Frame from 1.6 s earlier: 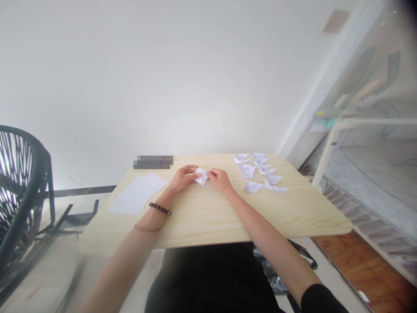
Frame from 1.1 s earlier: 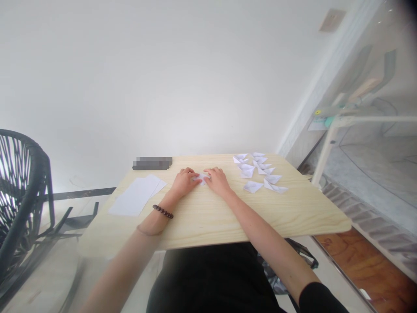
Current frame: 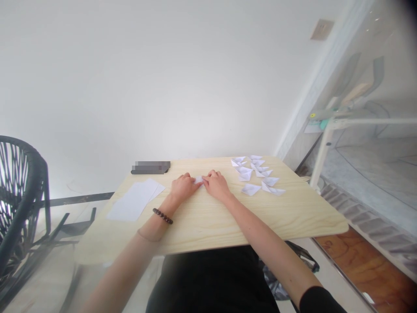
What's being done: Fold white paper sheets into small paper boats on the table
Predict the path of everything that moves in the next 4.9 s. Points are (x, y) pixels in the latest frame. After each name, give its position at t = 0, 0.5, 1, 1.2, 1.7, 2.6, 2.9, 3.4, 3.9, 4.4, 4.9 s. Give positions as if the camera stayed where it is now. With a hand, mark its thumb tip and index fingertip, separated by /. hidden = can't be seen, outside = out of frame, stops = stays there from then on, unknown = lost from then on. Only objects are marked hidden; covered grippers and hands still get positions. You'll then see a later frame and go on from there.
left hand: (201, 184)/(196, 184) (201, 184)/(200, 176) (201, 184)/(200, 176) (201, 184)/(197, 178) (202, 186)/(201, 177) (200, 183)/(201, 177) (200, 184)/(201, 182) (199, 185)/(200, 177) (198, 183)/(196, 178) (199, 184)/(197, 178) (200, 185)/(200, 179)

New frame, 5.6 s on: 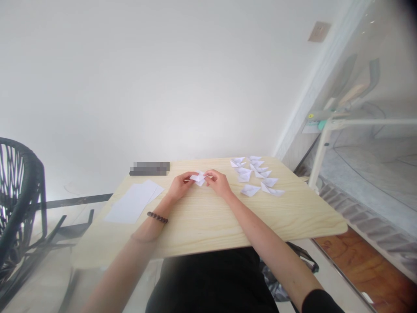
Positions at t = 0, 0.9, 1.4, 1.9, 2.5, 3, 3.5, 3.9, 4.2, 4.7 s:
left hand: (196, 180)/(199, 175) (196, 182)/(198, 178) (195, 180)/(196, 177) (195, 179)/(195, 179) (195, 177)/(194, 178) (194, 177)/(193, 179) (194, 178)/(192, 178) (196, 180)/(192, 181) stops

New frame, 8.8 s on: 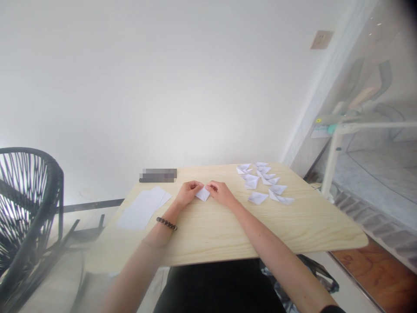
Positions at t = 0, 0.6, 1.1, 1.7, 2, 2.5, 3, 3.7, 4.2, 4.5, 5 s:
right hand: (207, 187)/(207, 192) (209, 185)/(209, 191) (212, 182)/(215, 191) (208, 187)/(213, 194) (208, 188)/(210, 194) (208, 190)/(207, 193) (209, 188)/(208, 191) (210, 187)/(210, 191) (208, 190)/(214, 197) stops

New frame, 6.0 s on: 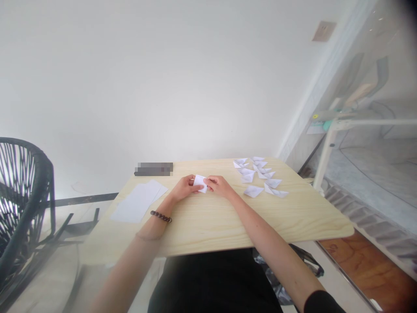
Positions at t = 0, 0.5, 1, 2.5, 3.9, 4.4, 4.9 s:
left hand: (203, 187)/(202, 182) (201, 187)/(200, 181) (199, 183)/(200, 178) (198, 179)/(199, 180) (200, 181)/(201, 181) (199, 179)/(198, 180) (197, 184)/(199, 181)
right hand: (206, 182)/(210, 189) (205, 181)/(206, 190) (205, 181)/(206, 188) (209, 176)/(210, 183) (207, 179)/(206, 183) (208, 178)/(206, 178) (207, 182)/(205, 180)

